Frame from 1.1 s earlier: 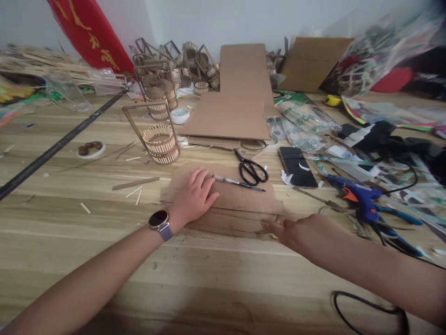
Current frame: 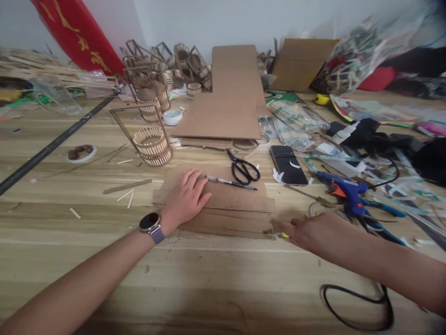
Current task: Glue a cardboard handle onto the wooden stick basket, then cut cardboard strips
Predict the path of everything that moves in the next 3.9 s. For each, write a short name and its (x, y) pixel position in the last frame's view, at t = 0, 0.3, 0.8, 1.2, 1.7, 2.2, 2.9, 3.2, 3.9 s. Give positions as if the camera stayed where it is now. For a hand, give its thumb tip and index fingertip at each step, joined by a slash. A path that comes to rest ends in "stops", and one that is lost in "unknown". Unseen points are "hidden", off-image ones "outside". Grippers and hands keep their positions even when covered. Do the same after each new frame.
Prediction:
black and yellow utility knife: (289, 236) (292, 237) (292, 231) (292, 225) (230, 227) (227, 226) (270, 234) (288, 237) (299, 238)
right hand: (301, 228)/(280, 227) (291, 233)/(289, 232) unknown

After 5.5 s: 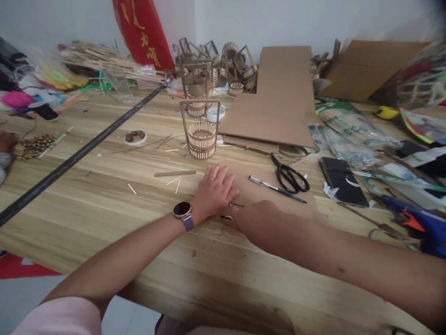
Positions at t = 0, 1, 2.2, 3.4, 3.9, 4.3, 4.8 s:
black and yellow utility knife: (233, 219) (263, 230) hidden (246, 231) (271, 235) (258, 232) (242, 229)
rounded cardboard piece with scored strips: (256, 202) (256, 202) (275, 204) stops
left hand: (238, 191)/(232, 177) (236, 191)/(231, 178) (250, 214)/(250, 198) (251, 216)/(252, 196) (250, 218)/(252, 196) (251, 216)/(252, 196) (249, 211)/(253, 196)
right hand: (252, 222)/(239, 222) (290, 233)/(270, 232) unknown

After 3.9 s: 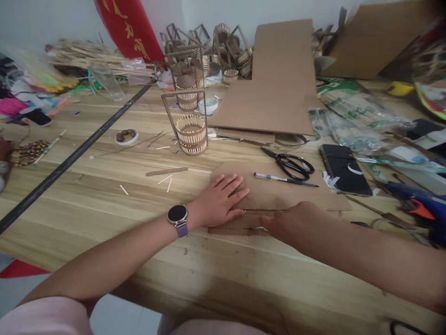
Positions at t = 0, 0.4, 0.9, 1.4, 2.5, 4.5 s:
black and yellow utility knife: (266, 229) (250, 229) (231, 228) (226, 229) (266, 235) (213, 229)

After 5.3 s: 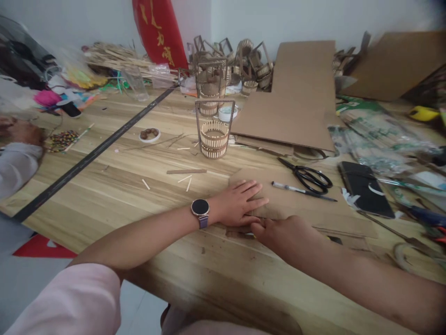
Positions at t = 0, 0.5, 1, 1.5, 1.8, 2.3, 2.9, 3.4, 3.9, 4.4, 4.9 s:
black and yellow utility knife: (252, 234) (285, 191) (306, 206) stops
rounded cardboard piece with scored strips: (287, 209) (285, 211) (276, 206) (280, 207) stops
right hand: (273, 230)/(261, 232) (278, 191)/(277, 179) (325, 244)/(314, 234) (311, 242)/(302, 246) (309, 241)/(301, 238) (314, 243)/(301, 238) (328, 246)/(306, 231) (355, 253)/(329, 240) (360, 258)/(325, 241) (341, 263)/(321, 241) (330, 252)/(324, 254)

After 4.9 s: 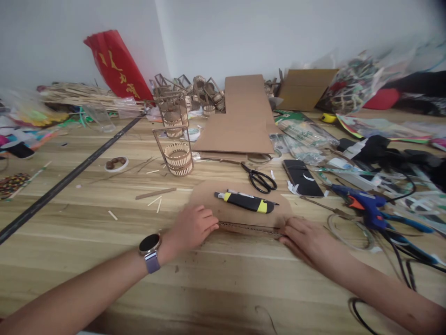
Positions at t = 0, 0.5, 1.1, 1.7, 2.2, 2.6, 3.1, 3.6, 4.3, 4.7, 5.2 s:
black and yellow utility knife: (246, 202) (246, 202) (246, 202) (242, 204) (282, 198) (385, 291) (394, 298) (365, 273) (347, 256) (347, 252) (349, 257)
rounded cardboard piece with scored strips: (240, 207) (240, 215) (240, 218) (239, 218) (239, 220) (237, 219) (239, 219) (230, 216) stops
left hand: (218, 225)/(213, 228) (211, 247)/(221, 242) (234, 249)/(222, 248) (265, 291)/(280, 254) (266, 287)/(281, 254) (265, 292)/(282, 255) (265, 291)/(280, 254) (253, 261)/(270, 246) (253, 275)/(270, 246) stops
right hand: (281, 235)/(281, 239) (288, 254)/(267, 248) (292, 258)/(269, 252) (264, 212)/(257, 211) (284, 206)/(276, 199) (373, 281)/(363, 294) (373, 284)/(391, 323) (346, 278)/(335, 256) (339, 265)/(322, 243) (342, 261)/(323, 238) (345, 267)/(324, 245)

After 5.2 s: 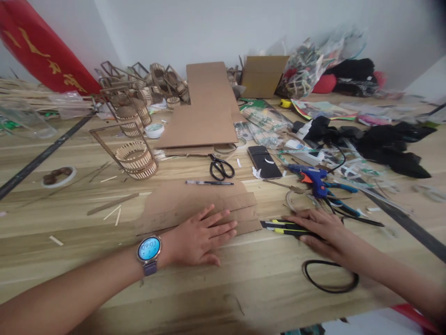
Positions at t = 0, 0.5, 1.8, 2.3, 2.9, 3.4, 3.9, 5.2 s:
black and yellow utility knife: (297, 229) (298, 244) (295, 260) (292, 264) (293, 267) (290, 264) (283, 248) (304, 233)
left hand: (221, 268)/(238, 234) (233, 246)/(234, 241) (242, 234)/(259, 233) (241, 247)/(252, 230) (230, 266)/(242, 236) (231, 261)/(242, 236) (235, 248)/(244, 225) (225, 237)/(235, 209)
right hand: (299, 236)/(284, 220) (300, 254)/(286, 234) (298, 271)/(281, 246) (292, 271)/(278, 244) (292, 274)/(278, 246) (291, 273)/(277, 248) (282, 253)/(270, 232) (300, 240)/(293, 222)

